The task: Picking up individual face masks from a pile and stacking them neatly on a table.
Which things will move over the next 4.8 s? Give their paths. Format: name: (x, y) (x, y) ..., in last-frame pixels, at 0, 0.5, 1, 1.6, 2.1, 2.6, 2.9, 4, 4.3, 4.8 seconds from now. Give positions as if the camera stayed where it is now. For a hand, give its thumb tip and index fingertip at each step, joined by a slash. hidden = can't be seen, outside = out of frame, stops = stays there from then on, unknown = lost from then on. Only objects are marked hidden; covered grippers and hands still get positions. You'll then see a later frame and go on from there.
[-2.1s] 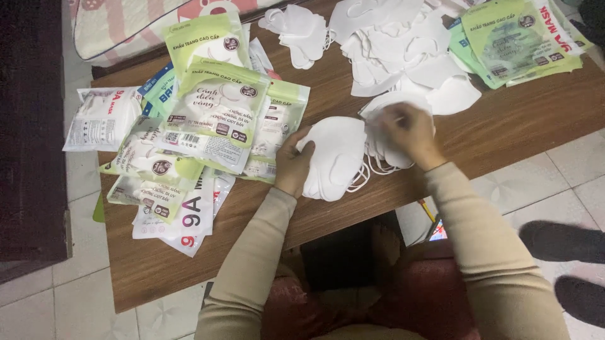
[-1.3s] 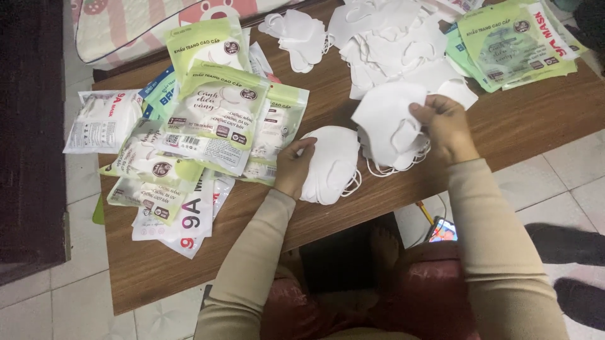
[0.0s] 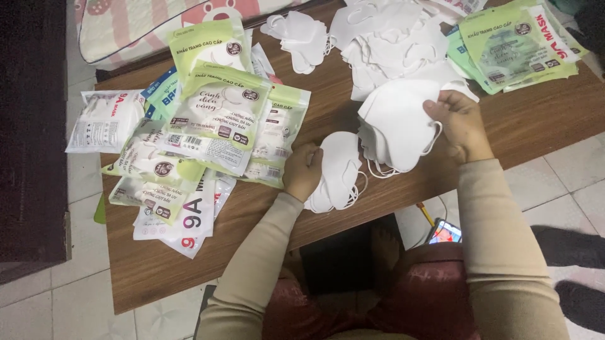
white face mask: (402, 121) (352, 147) (333, 153) hidden hidden hidden hidden hidden hidden hidden
white face mask: hidden (402, 115) (377, 129) (329, 157) (327, 163) hidden hidden hidden hidden hidden
white face mask: hidden hidden hidden (388, 124) (394, 125) (332, 164) (333, 164) hidden hidden hidden
white face mask: hidden hidden hidden hidden hidden (396, 122) (399, 121) (329, 158) (332, 164) (332, 164)
left hand: (320, 148)/(318, 148) (314, 137)/(322, 138) (311, 140)/(317, 140) (309, 143)/(303, 130) (310, 151)/(313, 138) (322, 138)/(316, 137) (312, 149)/(311, 134) (313, 147)/(303, 136) (312, 151)/(313, 137) (315, 152)/(317, 142)
right hand: (422, 104)/(428, 99) (372, 129)/(373, 126) (395, 108)/(393, 107) (388, 126)/(391, 114) (389, 146)/(390, 139) (347, 159)/(348, 152) (359, 149)/(365, 139) (329, 169)/(327, 167) (392, 159)/(394, 141) (398, 152)/(396, 133)

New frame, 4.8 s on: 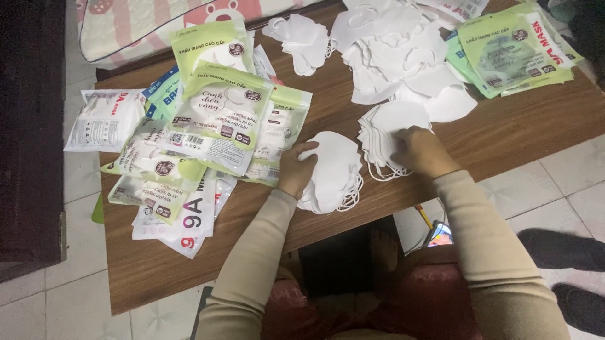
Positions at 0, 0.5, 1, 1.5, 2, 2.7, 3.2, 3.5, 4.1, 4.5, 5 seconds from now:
white face mask: (399, 123) (388, 126) (391, 125) (395, 123) (334, 146) (314, 149) (307, 153) hidden hidden hidden hidden
white face mask: hidden hidden hidden hidden (396, 135) (386, 129) (376, 124) (340, 147) (323, 159) (323, 159) hidden
white face mask: hidden hidden hidden hidden hidden hidden hidden (408, 126) (390, 133) (388, 114) (324, 149)
left hand: (315, 154)/(317, 144) (316, 145)/(315, 145) (310, 152)/(306, 150) (299, 153)/(296, 150) (298, 142)/(303, 143) (296, 138)/(289, 117) (290, 135)/(296, 124) (315, 124)/(319, 129) (304, 143)/(308, 128) (295, 141)/(298, 131) (306, 140)/(300, 128)
right hand: (397, 155)/(395, 136) (387, 141)/(384, 134) (379, 136)/(379, 125) (372, 125)/(369, 127) (317, 151)/(315, 153) (383, 145)/(390, 138) (403, 130)/(400, 126) (376, 144)/(375, 141) (396, 141)/(424, 116) (407, 113)/(413, 102) (353, 140)/(355, 133)

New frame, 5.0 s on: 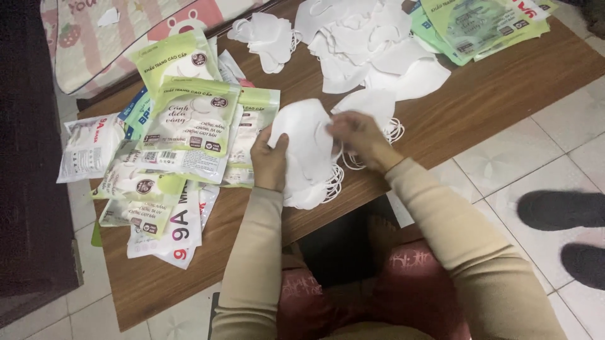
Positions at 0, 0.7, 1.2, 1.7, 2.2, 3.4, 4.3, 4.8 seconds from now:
white face mask: (367, 108) (363, 100) (308, 135) (302, 143) (299, 144) hidden hidden hidden
white face mask: hidden hidden (366, 107) (364, 114) (348, 100) (296, 140) hidden hidden
white face mask: hidden hidden hidden hidden hidden (331, 122) (311, 135) hidden
white face mask: hidden hidden hidden hidden hidden hidden (354, 96) (295, 133)
left hand: (284, 134)/(277, 122) (279, 136)/(276, 122) (284, 129)/(283, 125) (279, 133)/(270, 114) (277, 130)/(278, 122) (284, 127)/(287, 134) (300, 129)/(302, 129) (284, 132)/(245, 106)
right hand: (329, 127)/(331, 119) (378, 95)/(384, 86) (327, 129)/(329, 125) (371, 120)/(393, 94) (370, 94)/(371, 89) (357, 105)/(362, 96) (382, 83)/(389, 85) (370, 102)/(372, 98)

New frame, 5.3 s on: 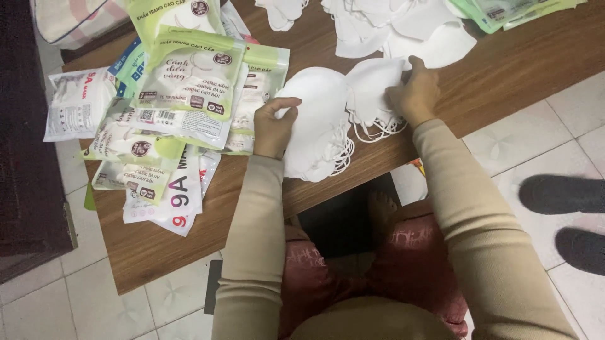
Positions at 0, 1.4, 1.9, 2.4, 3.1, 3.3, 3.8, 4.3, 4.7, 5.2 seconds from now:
white face mask: (375, 87) (316, 116) (310, 120) hidden hidden hidden hidden hidden hidden hidden
white face mask: hidden (373, 95) (339, 87) (310, 95) (317, 108) (317, 108) hidden hidden hidden hidden
bunch of white face masks: hidden hidden hidden (372, 100) (383, 91) (387, 82) (340, 94) (350, 87) (338, 93) (331, 99)
left hand: (295, 109)/(300, 102) (299, 107)/(297, 111) (302, 100)/(304, 107) (294, 94)/(290, 81) (294, 106)/(299, 91) (293, 110)/(301, 97) (296, 86)/(307, 89) (286, 90)/(294, 86) (275, 78)/(294, 83) (302, 84)/(307, 90)
right hand: (397, 90)/(410, 60) (387, 98)/(392, 85) (347, 87)/(360, 86) (384, 92)/(398, 74) (402, 83)/(413, 68) (410, 72)/(421, 59) (360, 80)/(363, 74) (372, 73)/(371, 63) (361, 80)/(364, 66) (355, 82)/(353, 82)

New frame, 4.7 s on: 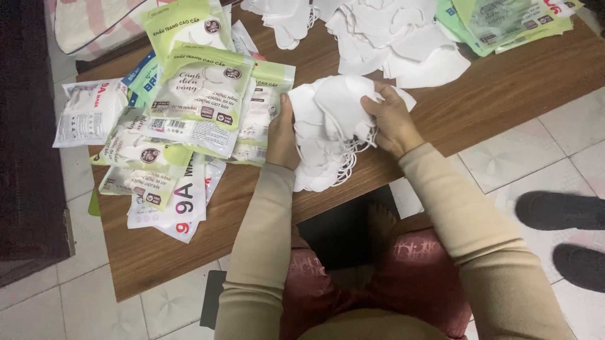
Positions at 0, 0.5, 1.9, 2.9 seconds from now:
bunch of white face masks: (340, 109) (333, 115) (315, 124) hidden
white face mask: (401, 100) (401, 100) (387, 100) (319, 133)
left hand: (282, 93)/(299, 99) (306, 100)/(311, 106) (310, 122)/(300, 91) (264, 109)/(253, 98)
right hand: (362, 97)/(365, 85) (356, 99)/(355, 100) (389, 112)/(381, 107) (319, 180)/(293, 165)

